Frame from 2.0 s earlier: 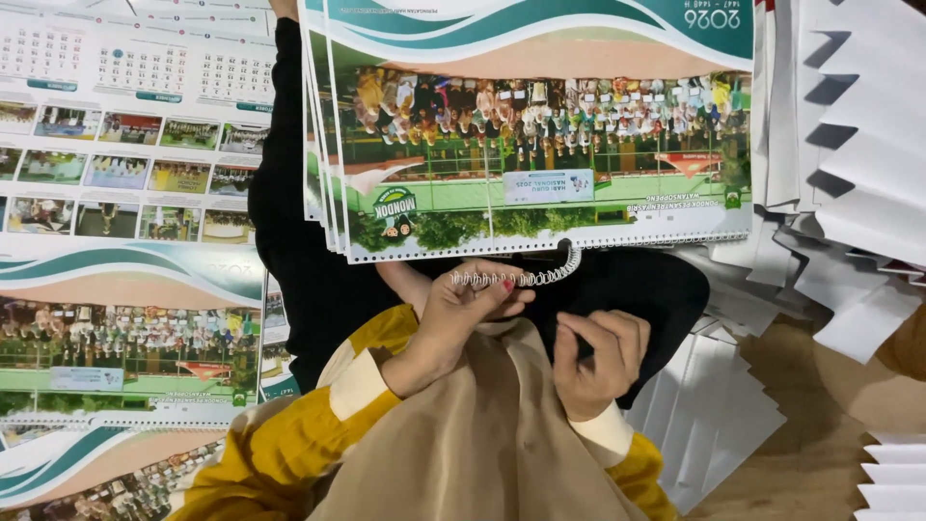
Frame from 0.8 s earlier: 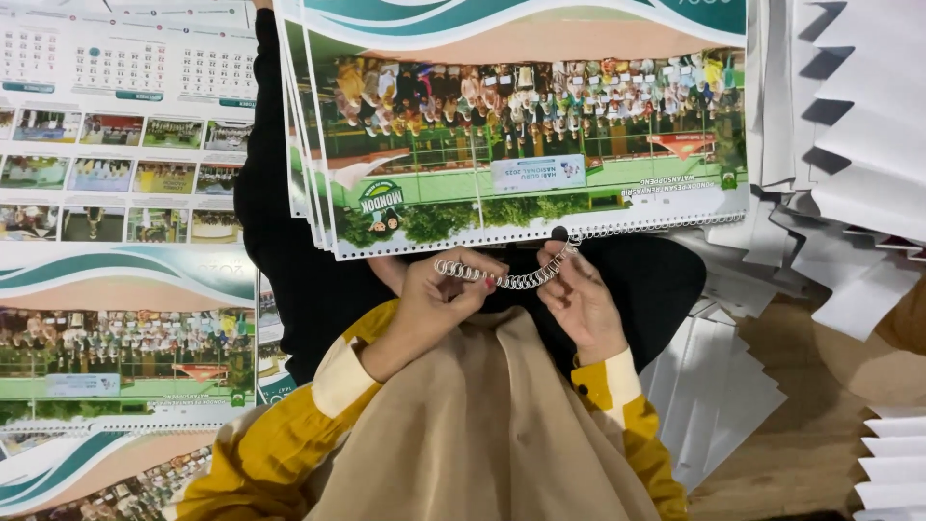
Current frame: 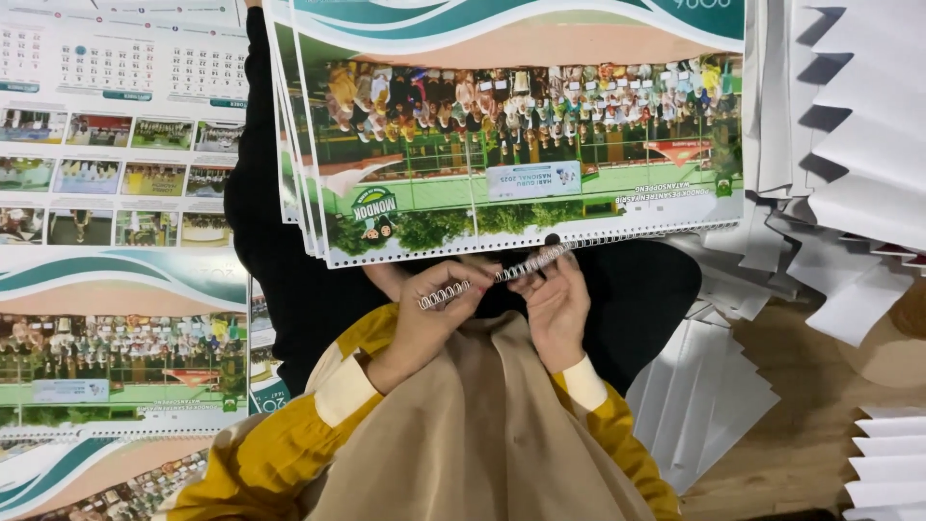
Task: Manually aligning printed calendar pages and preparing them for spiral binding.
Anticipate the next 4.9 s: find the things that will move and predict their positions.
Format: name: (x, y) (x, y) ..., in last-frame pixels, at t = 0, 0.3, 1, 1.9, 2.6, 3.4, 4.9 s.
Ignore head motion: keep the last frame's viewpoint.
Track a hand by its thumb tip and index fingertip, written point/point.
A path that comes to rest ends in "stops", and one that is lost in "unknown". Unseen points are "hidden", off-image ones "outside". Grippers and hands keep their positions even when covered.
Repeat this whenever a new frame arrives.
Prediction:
white wire binding coil: (495, 278) (492, 272) (492, 271) (492, 283) (457, 276) (439, 261) (438, 261)
left hand: (488, 286)/(490, 276) (482, 287)/(490, 283) (496, 267)/(487, 241) (504, 283)/(505, 268) (439, 278)/(439, 258) (416, 257)/(417, 280) (413, 265)/(416, 274)
right hand: (565, 256)/(550, 257) (566, 250)/(552, 241) (559, 259)/(561, 248) (562, 253)/(555, 254) (538, 266)/(528, 247) (526, 235)/(516, 251) (522, 242)/(514, 248)

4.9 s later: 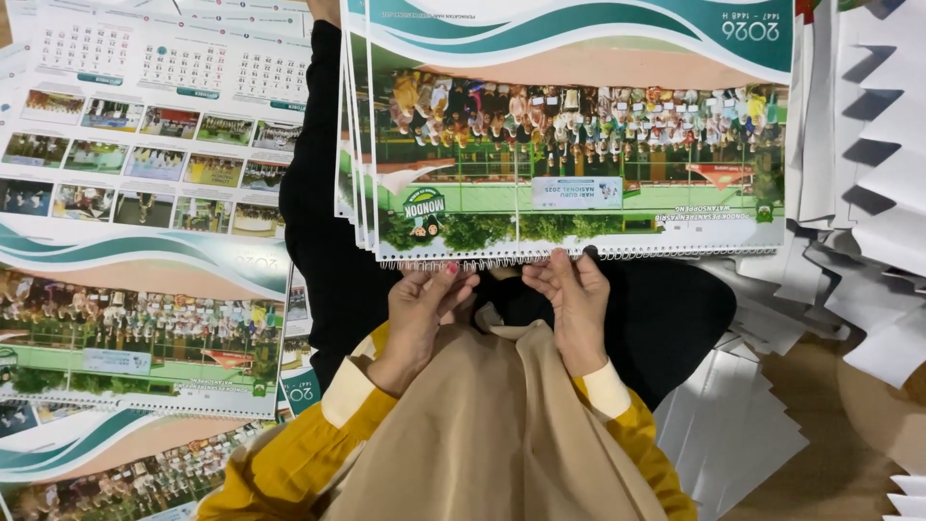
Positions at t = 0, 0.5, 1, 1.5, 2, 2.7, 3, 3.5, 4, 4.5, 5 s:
green 2026 wall calendar: (579, 123) (577, 118) (579, 122) (583, 121) (580, 121) (581, 124) (588, 107) (602, 59) (630, 43) (631, 30) (640, 34)
left hand: (454, 265)/(456, 275) (454, 253)/(460, 266) (445, 247)/(447, 270) (435, 249)/(434, 268) (443, 255)/(443, 270) (418, 260)/(415, 264) (413, 258)/(412, 261) (403, 255)/(403, 277) (471, 263)/(473, 276) (496, 257)/(499, 261) (559, 256)/(566, 255)
right hand: (560, 252)/(551, 258) (560, 251)/(553, 257) (564, 250)/(557, 259) (559, 249)/(555, 260) (554, 254)/(556, 263) (557, 253)/(562, 264) (560, 257)/(559, 263) (565, 255)/(583, 282) (560, 263)/(548, 253) (731, 245)/(704, 253) (742, 229)/(733, 227)

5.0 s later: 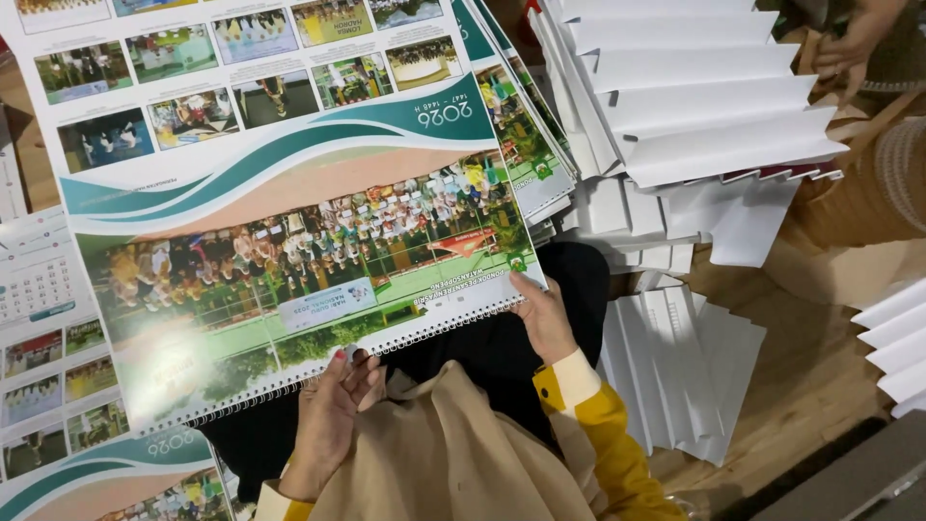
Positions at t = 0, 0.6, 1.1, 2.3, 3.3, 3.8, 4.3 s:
white wire binding coil: (243, 401) (245, 400) (249, 397) (254, 395) outside outside outside
green 2026 wall calendar: (275, 159) (274, 158) (274, 157) (282, 154) (152, 187) outside (25, 407)
left hand: (340, 358)/(356, 351) (359, 353)/(370, 345) (361, 353)/(372, 346) (366, 347)/(380, 354) (116, 377)/(99, 403) outside outside
right hand: (512, 277)/(508, 275) (511, 276)/(510, 277) (510, 275)/(508, 279) (514, 273)/(516, 272) (419, 397)/(418, 373) (370, 430)/(375, 404) (455, 369)/(454, 364)

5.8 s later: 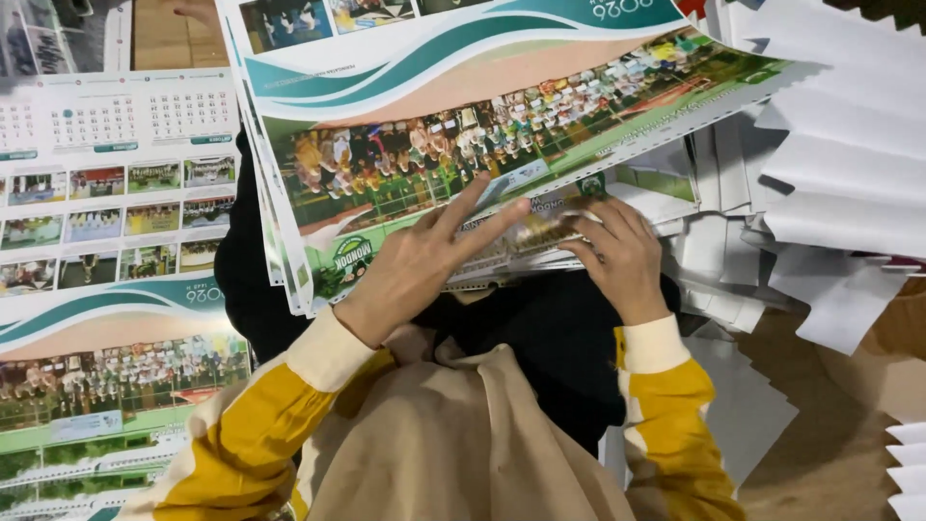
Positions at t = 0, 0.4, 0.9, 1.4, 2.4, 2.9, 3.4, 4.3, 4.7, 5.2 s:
left hand: (453, 235)/(520, 202) (460, 247)/(512, 230) (448, 226)/(506, 200) (465, 250)/(485, 239) (478, 248)/(487, 233) (484, 261)/(498, 214) (479, 259)/(504, 202) (497, 266)/(508, 227) (402, 139)/(436, 115) (444, 242)/(496, 223)
right hand: (559, 240)/(573, 223) (581, 223)/(590, 219) (641, 203)/(645, 199) (708, 193)/(703, 199) (713, 179)/(709, 185) (576, 221)/(580, 197) (573, 221)/(584, 195) (550, 220)/(556, 214) (558, 220)/(560, 231) (554, 226)/(553, 207)

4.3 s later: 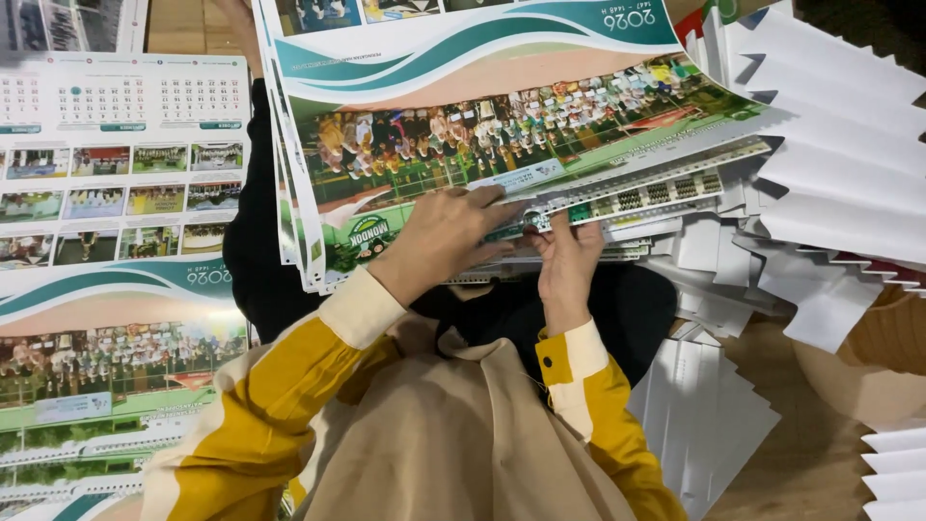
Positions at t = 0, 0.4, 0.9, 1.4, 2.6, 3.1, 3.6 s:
set of punched calendar pages: (492, 94) (477, 100) (482, 90) (486, 86) (471, 79) (345, 24) (437, 169)
left hand: (508, 246)/(520, 208) (438, 106)/(472, 83) (461, 218)/(511, 202) (500, 236)/(513, 195) (483, 200)/(503, 191) (292, 22)/(311, 9) (440, 396)/(437, 404)
right hand: (556, 209)/(561, 205) (565, 208)/(565, 220) (560, 214)/(560, 196) (565, 209)/(562, 200) (647, 205)/(593, 171) (644, 232)/(619, 211) (701, 258)/(643, 238)

